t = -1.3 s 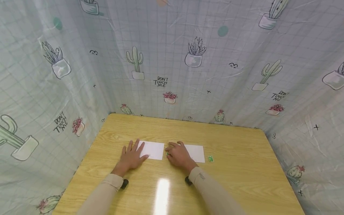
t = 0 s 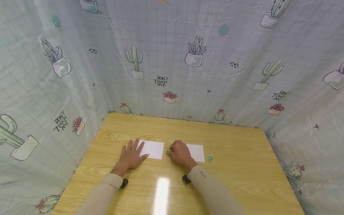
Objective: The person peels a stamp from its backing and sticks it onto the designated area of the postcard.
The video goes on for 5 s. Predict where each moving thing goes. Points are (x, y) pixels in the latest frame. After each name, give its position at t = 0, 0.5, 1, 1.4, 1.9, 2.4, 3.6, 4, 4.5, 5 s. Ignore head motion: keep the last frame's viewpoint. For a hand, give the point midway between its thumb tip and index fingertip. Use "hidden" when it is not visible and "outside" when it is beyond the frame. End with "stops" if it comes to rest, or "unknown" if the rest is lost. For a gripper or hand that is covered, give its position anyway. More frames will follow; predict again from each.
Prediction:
small green stamp with white backing: (168, 152) (168, 153) (168, 152) (168, 152) (169, 151) (169, 149) (169, 142) (169, 140) (169, 138) (170, 136)
right hand: (167, 153) (168, 154) (168, 151) (167, 150) (168, 149) (169, 151) (169, 143) (168, 142) (168, 140) (169, 138)

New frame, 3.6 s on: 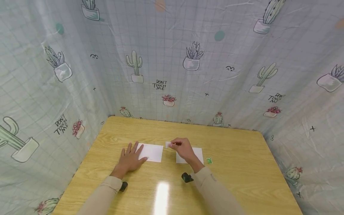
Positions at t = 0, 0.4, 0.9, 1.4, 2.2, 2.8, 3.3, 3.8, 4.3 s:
small green stamp with white backing: (168, 145) (168, 143) (168, 140) (169, 138) (169, 136) (170, 133) (171, 131) stops
right hand: (167, 145) (167, 144) (167, 142) (168, 140) (169, 137) (170, 134) stops

